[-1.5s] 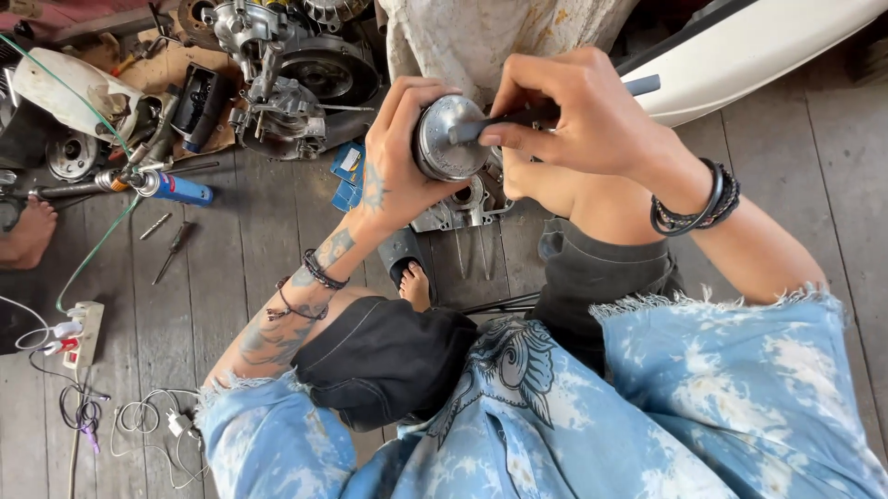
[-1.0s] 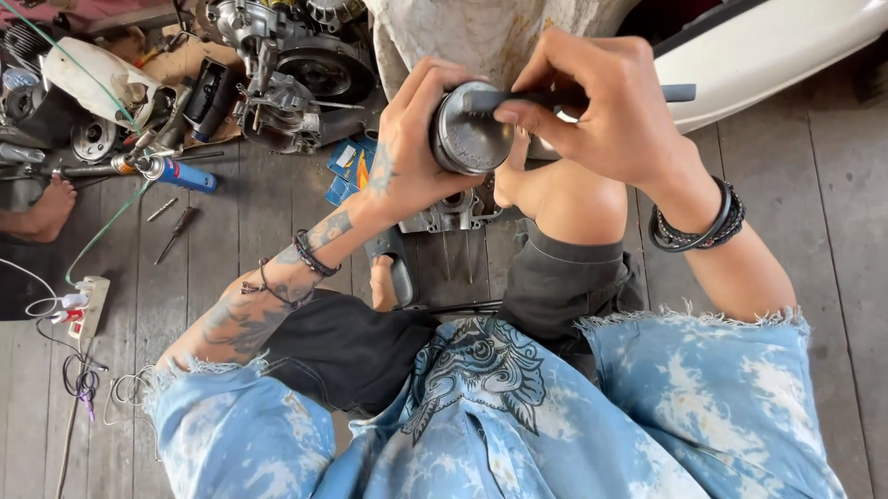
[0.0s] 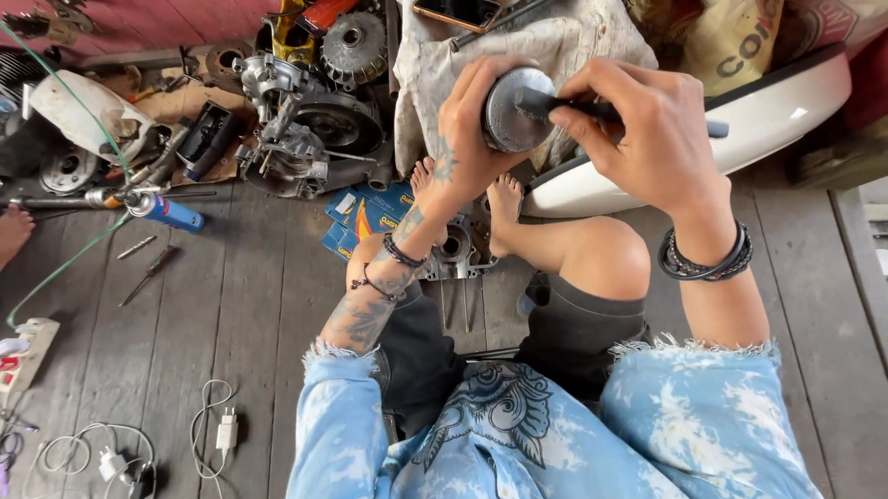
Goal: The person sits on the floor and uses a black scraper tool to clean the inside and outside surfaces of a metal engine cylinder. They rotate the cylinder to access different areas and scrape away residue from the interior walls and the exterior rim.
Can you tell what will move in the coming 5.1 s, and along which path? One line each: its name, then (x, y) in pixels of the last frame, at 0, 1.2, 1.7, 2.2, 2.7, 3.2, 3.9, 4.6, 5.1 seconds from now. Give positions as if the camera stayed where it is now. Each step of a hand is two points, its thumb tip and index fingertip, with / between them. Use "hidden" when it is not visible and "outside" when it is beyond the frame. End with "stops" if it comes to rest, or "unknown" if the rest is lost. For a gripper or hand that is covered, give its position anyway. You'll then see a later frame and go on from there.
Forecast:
round silver metal piston: (519, 109) (467, 110) (477, 119) (470, 123) (474, 124) (462, 121) (466, 124) (448, 118) (454, 119)
long black scraper tool: (605, 112) (551, 72) (549, 72) (554, 88) (569, 81) (537, 98) (540, 86) (540, 80) (530, 112)
left hand: (549, 121)/(531, 71) (483, 112)/(468, 83) (500, 124)/(477, 85) (495, 129)/(474, 94) (495, 131)/(478, 93) (486, 126)/(465, 91) (486, 134)/(470, 95) (475, 121)/(453, 89) (477, 120)/(462, 92)
right hand: (557, 106)/(574, 101) (498, 96)/(512, 95) (491, 103)/(509, 101) (490, 124)/(503, 117) (512, 101)/(531, 101) (482, 122)/(502, 120) (483, 112)/(503, 109) (484, 101)/(512, 101) (473, 140)/(493, 130)

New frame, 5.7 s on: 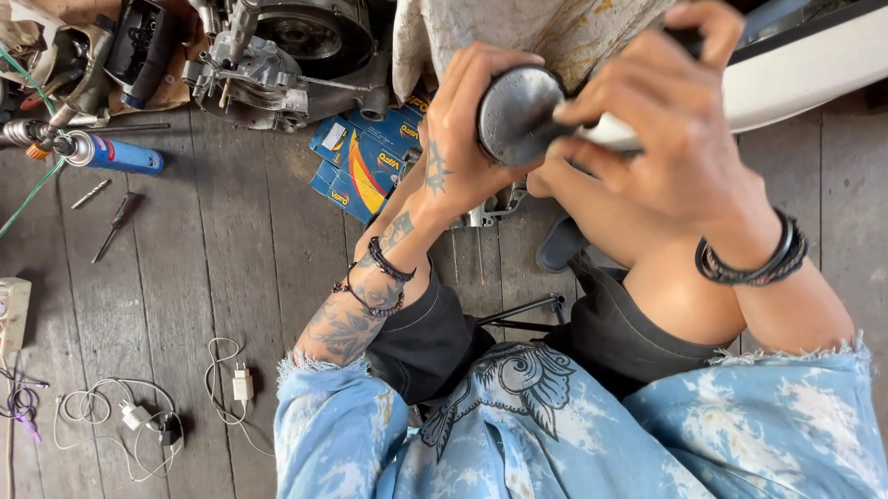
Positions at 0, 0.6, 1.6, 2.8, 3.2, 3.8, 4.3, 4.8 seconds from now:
round silver metal piston: (522, 116) (508, 112) (516, 122) (535, 131) (530, 121) (524, 114) (520, 112) (526, 127)
long black scraper tool: (645, 82) (676, 62) (672, 67) (667, 72) (651, 83) (667, 72) (657, 69) (658, 82)
left hand: (564, 143)/(535, 70) (554, 123)/(520, 66) (553, 117)/(528, 72) (563, 129)/(552, 89) (555, 133)/(543, 79) (547, 157)/(540, 76) (552, 148)/(509, 70) (565, 142)/(523, 81)
right hand: (547, 142)/(574, 119) (571, 113)/(586, 94) (572, 109)/(590, 90) (542, 127)/(572, 113) (533, 129)/(567, 119) (556, 131)/(592, 115) (562, 126)/(584, 103) (568, 146)/(588, 122)

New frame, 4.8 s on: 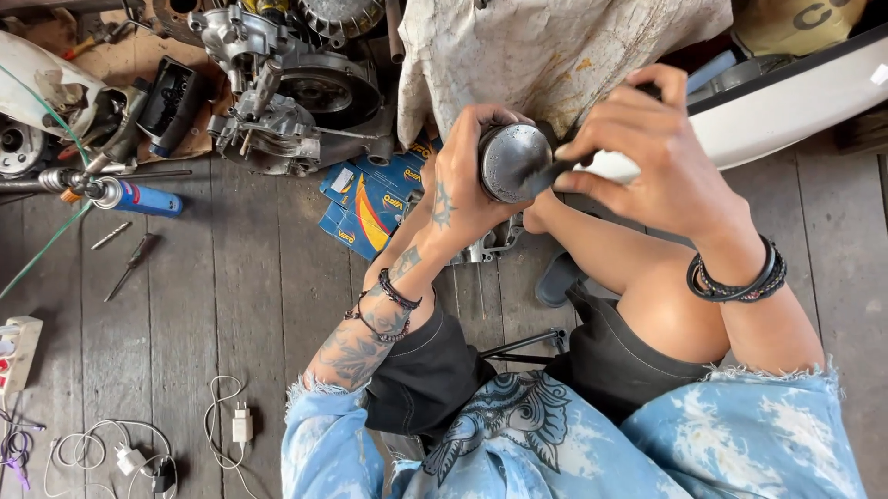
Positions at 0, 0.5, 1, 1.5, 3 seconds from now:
long black scraper tool: (624, 125) (652, 110) (623, 145) (603, 182) (616, 145)
left hand: (549, 176)/(511, 126) (546, 186)/(529, 134) (538, 162)/(502, 120) (546, 174)/(508, 127) (537, 160)/(524, 133)
right hand: (552, 179)/(568, 159) (574, 134)/(601, 126) (556, 144)/(586, 140) (537, 195)/(563, 182) (555, 158)/(587, 157)

